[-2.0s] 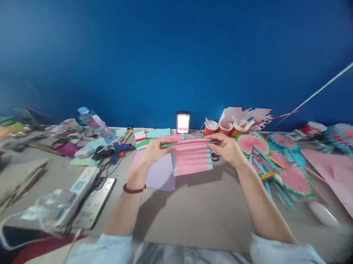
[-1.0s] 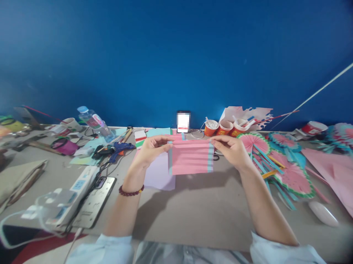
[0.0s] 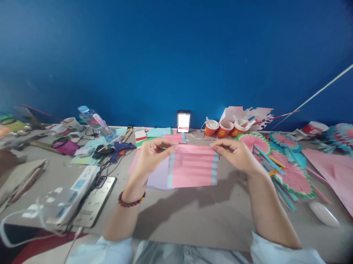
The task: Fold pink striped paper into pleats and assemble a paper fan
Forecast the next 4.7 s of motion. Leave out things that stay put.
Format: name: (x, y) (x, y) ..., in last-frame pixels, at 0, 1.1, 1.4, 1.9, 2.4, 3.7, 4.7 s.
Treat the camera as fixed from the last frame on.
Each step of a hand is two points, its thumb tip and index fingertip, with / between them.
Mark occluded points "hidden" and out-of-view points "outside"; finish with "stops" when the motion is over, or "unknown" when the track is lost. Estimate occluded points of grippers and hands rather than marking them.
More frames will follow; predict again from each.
pleated pink paper with blue edges: (192, 166) (191, 175) (192, 173) (191, 173) (192, 178) (191, 178) (189, 166)
left hand: (177, 148)/(175, 146) (191, 157)/(190, 153) (193, 158)/(192, 152) (193, 159)/(193, 158) (195, 161)/(194, 159) (191, 156)/(189, 156) (189, 159)/(192, 156)
right hand: (213, 147)/(211, 150) (201, 158)/(196, 159) (199, 160)/(195, 158) (198, 161)/(195, 161) (199, 161)/(197, 163) stops

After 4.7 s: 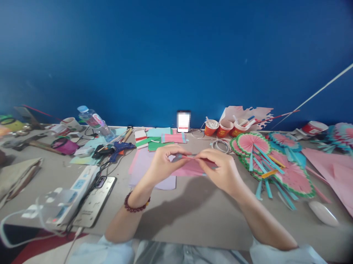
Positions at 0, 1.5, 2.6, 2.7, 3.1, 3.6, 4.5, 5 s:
pleated pink paper with blue edges: (189, 166) (188, 170) (192, 172) (192, 173) (192, 174) (189, 171) stops
left hand: (189, 158)/(192, 156) (187, 156)/(189, 161) (188, 158)/(188, 161) (189, 158)/(188, 161) (187, 157)/(189, 161) (186, 157)/(185, 162) (192, 157)/(191, 161) (189, 156)/(189, 162)
right hand: (201, 159)/(195, 161) (194, 159)/(192, 162) (198, 155)/(196, 157) (198, 156)/(196, 157) (198, 155)/(196, 158) (199, 155)/(196, 155) (198, 155)/(194, 156) (198, 159)/(196, 151)

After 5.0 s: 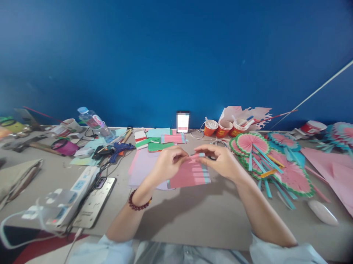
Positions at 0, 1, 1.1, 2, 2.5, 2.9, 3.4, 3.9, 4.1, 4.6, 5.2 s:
pleated pink paper with blue edges: (189, 171) (187, 169) (187, 170) (187, 174) (188, 173) (188, 169) (188, 165) (190, 161) stops
left hand: (188, 156)/(189, 162) (187, 156)/(188, 161) (187, 156)/(188, 160) (187, 157)/(190, 162) (186, 157)/(191, 160) (188, 157)/(194, 161) (189, 156)/(193, 159) (185, 155)/(187, 158) (183, 153)/(185, 152) (174, 144)/(177, 139) (172, 144)/(177, 141)
right hand: (197, 159)/(195, 151) (201, 152)/(197, 150) (201, 152)/(197, 151) (199, 153)/(196, 157) (198, 154)/(194, 150) (195, 157)/(195, 158) (195, 156)/(197, 158) (200, 153)/(202, 156) (204, 150)/(206, 153) (212, 142)/(208, 139) (211, 142)/(211, 139)

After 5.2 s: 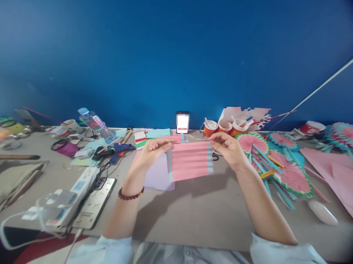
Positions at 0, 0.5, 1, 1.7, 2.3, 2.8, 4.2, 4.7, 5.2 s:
pleated pink paper with blue edges: (190, 161) (191, 163) (191, 165) (192, 170) (192, 170) (192, 170) (196, 167) (198, 163) (199, 161)
left hand: (172, 144)/(176, 141) (172, 146)/(176, 145) (172, 150)/(176, 149) (171, 152)/(175, 152) (172, 154)/(176, 154) (185, 162)/(187, 162) (194, 153)/(195, 156) (193, 156)/(196, 158) (195, 159)/(199, 157)
right hand: (210, 142)/(210, 140) (210, 143)/(206, 143) (209, 143)/(205, 144) (208, 146)/(203, 148) (208, 147)/(203, 148) (204, 149)/(199, 152) (201, 154)/(197, 150) (203, 158)/(198, 156) (205, 160)/(200, 161)

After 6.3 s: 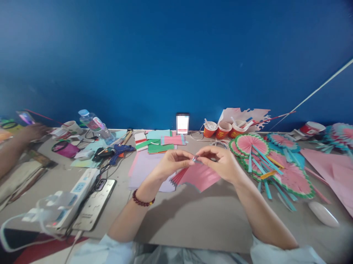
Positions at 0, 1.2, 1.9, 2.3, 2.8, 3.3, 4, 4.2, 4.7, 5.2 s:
pleated pink paper with blue edges: (196, 173) (197, 168) (215, 158) (214, 157) (211, 157) (202, 158) (195, 184) stops
left hand: (195, 164)/(194, 160) (195, 166)/(196, 162) (195, 168)/(197, 164) (195, 166)/(196, 161) (193, 159)/(193, 152) (185, 148)/(184, 152) (179, 170)/(182, 169) (176, 170)/(180, 170) (182, 183)/(187, 174) (186, 189)/(188, 174)
right hand: (199, 158)/(197, 157) (207, 151)/(204, 153) (228, 139)/(227, 139) (228, 138)/(227, 139) (228, 136)/(228, 134) (214, 140)/(213, 137) (208, 171)/(207, 171) (208, 171)/(205, 171) (210, 179)/(203, 174) (208, 186)/(204, 174)

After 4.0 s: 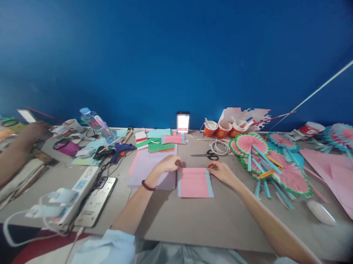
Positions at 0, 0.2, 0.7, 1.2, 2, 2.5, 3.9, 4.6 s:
left hand: (179, 169)/(182, 167) (176, 168)/(180, 169) (182, 181)/(187, 173) (186, 187)/(188, 173) (185, 188)/(188, 172) (187, 187)/(189, 172) (189, 186)/(190, 172) unknown
right hand: (208, 169)/(207, 169) (208, 169)/(205, 170) (209, 178)/(202, 172) (207, 184)/(203, 173) (204, 185)/(201, 173) (203, 184)/(199, 174) (203, 184)/(198, 173) (207, 171)/(201, 167)

